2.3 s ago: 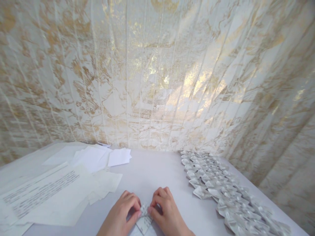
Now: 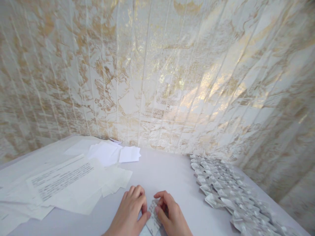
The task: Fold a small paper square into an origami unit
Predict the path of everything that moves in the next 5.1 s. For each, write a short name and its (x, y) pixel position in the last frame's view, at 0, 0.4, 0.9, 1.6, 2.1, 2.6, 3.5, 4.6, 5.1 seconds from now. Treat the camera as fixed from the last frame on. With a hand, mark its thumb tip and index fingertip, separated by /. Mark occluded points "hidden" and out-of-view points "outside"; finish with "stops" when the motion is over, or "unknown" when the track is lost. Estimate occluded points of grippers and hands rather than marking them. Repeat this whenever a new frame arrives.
small folded printed paper square: (153, 219) (154, 222) (153, 223) (155, 223) (156, 210) (155, 225) (154, 212) stops
left hand: (144, 214)/(145, 214) (147, 221)/(148, 224) (145, 213)/(147, 218) (148, 217)/(159, 211) (150, 207)/(154, 212) (142, 221)/(147, 222) (145, 214)/(148, 218) (148, 222)/(155, 212) (151, 220)/(157, 206)
right hand: (159, 213)/(153, 201) (163, 221)/(161, 221) (160, 216)/(160, 218) (169, 223)/(160, 209) (160, 215)/(160, 215) (155, 232)/(152, 224) (160, 209)/(162, 214) (161, 219)/(155, 212) (160, 214)/(153, 211)

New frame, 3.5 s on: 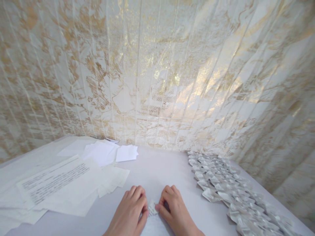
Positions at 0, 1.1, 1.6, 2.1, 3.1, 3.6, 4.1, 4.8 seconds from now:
small folded printed paper square: (152, 209) (153, 210) (153, 209) (154, 204) (152, 211) (154, 214) (155, 201) (154, 207)
left hand: (143, 212)/(146, 215) (146, 220)/(153, 210) (149, 217)/(155, 203) (152, 204)/(150, 195) unknown
right hand: (158, 206)/(160, 210) (160, 215)/(153, 209) (158, 211)/(151, 208) (162, 200)/(152, 205) (154, 208)/(154, 212) (157, 204)/(160, 213) (161, 198)/(157, 195) (156, 202)/(156, 210)

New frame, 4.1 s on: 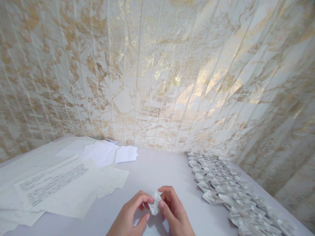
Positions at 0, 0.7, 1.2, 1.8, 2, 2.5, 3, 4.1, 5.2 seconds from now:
small folded printed paper square: (155, 203) (154, 210) (153, 211) (153, 214) (153, 211) (154, 213) (154, 215) (158, 209) (147, 213)
left hand: (146, 216)/(153, 206) (152, 210)/(149, 214) (150, 206)/(146, 210) (150, 218)/(150, 215) (152, 212)/(149, 211) (152, 209)/(149, 216) (154, 207)/(149, 212) (154, 212)/(154, 219) (148, 200)/(152, 214)
right hand: (161, 200)/(157, 197) (156, 204)/(156, 213) (157, 203)/(155, 205) (156, 203)/(153, 207) (153, 209)/(152, 205) (151, 210)/(157, 212) (152, 210)/(154, 211) (155, 206)/(155, 198) (151, 226)/(145, 202)

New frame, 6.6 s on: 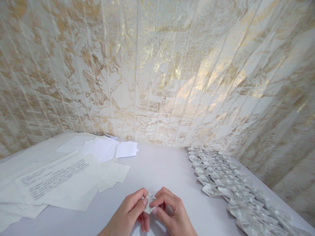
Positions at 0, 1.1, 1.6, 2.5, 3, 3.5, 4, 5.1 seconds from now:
left hand: (152, 195)/(148, 209) (155, 201)/(153, 209) (156, 199)/(154, 207) (156, 199)/(152, 209) (159, 203)/(152, 211) (158, 205)/(152, 214) (158, 205)/(153, 213) (155, 199)/(154, 203)
right hand: (151, 209)/(149, 211) (156, 202)/(154, 203) (157, 202)/(153, 199) (156, 202)/(152, 199) (154, 202)/(152, 202) (153, 203)/(151, 204) (153, 202)/(151, 202) (155, 201)/(151, 196)

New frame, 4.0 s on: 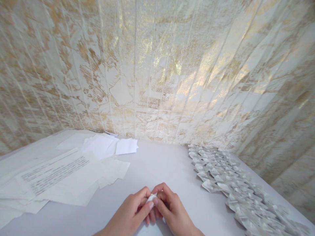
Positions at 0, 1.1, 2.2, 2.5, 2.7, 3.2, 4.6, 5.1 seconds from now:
left hand: (158, 200)/(153, 208) (155, 195)/(154, 199) (152, 196)/(153, 194) (152, 198)/(151, 200) (153, 196)/(150, 201) (151, 194)/(149, 198) (153, 194)/(149, 201) (153, 195)/(149, 202)
right hand: (153, 197)/(151, 197) (155, 196)/(152, 192) (153, 198)/(151, 200) (152, 200)/(151, 202) (151, 198)/(153, 202) (154, 195)/(155, 202) (158, 195)/(159, 201) (158, 195)/(159, 201)

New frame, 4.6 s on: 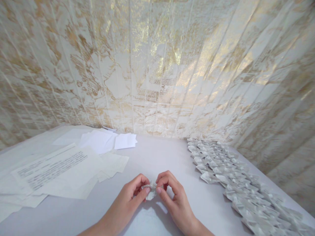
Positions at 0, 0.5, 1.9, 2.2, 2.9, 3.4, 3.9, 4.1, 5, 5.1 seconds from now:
small folded printed paper square: (151, 190) (150, 192) (149, 187) (153, 191) (152, 193) (148, 196) stops
right hand: (157, 187)/(158, 193) (157, 187)/(158, 193) (159, 186)/(158, 189) (161, 193)/(157, 191) (160, 190)/(153, 193) (154, 196)/(151, 196) (153, 197)/(151, 198) stops

